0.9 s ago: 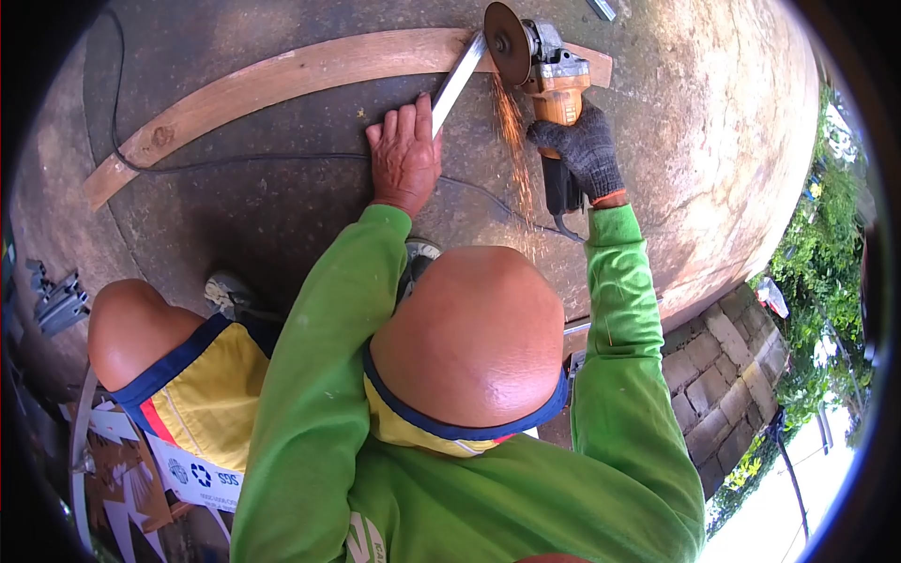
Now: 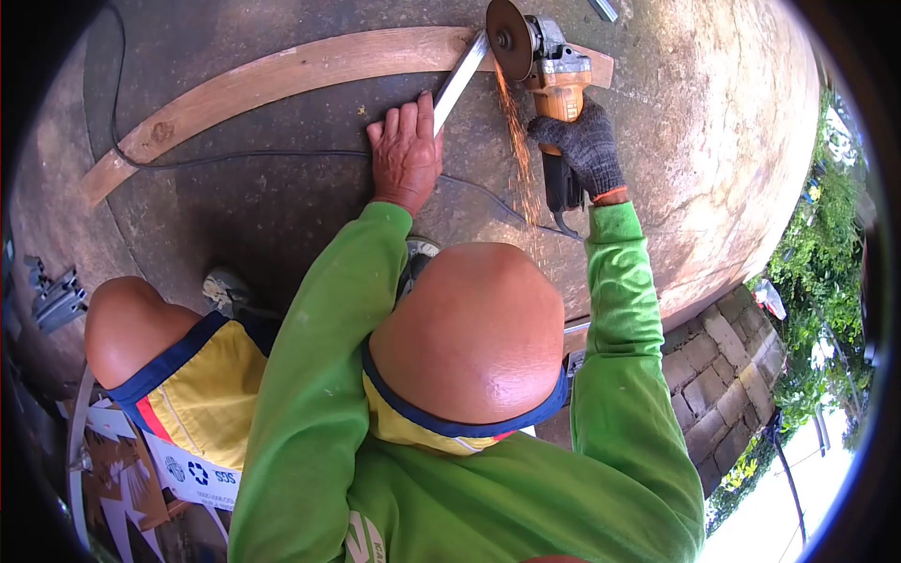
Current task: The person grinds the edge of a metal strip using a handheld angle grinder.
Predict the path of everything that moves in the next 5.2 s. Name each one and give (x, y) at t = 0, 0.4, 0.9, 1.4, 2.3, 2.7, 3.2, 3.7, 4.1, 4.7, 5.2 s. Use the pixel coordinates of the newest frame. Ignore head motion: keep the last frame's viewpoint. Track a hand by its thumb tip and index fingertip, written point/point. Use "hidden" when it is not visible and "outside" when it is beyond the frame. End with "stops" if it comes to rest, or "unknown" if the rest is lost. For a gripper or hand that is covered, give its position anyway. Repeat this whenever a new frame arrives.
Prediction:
orange and black angle grinder: (556, 99) (557, 93) (556, 85) (554, 86) (555, 93) (555, 93) (557, 102) (664, 199) (719, 313) (688, 304) (621, 183)
long silver metal strip: (450, 94) (450, 94) (449, 94) (449, 94) (450, 93) (450, 94) (449, 94) (449, 93) (620, 102) (250, 104) (298, 61)
right hand: (529, 121)/(544, 106) (530, 116)/(544, 101) (526, 108)/(542, 91) (527, 111)/(539, 96) (527, 118)/(542, 103) (527, 117)/(542, 102) (533, 127)/(547, 112) (641, 208)/(641, 190) (702, 313)/(695, 295) (664, 312)/(664, 293) (590, 202)/(591, 193)

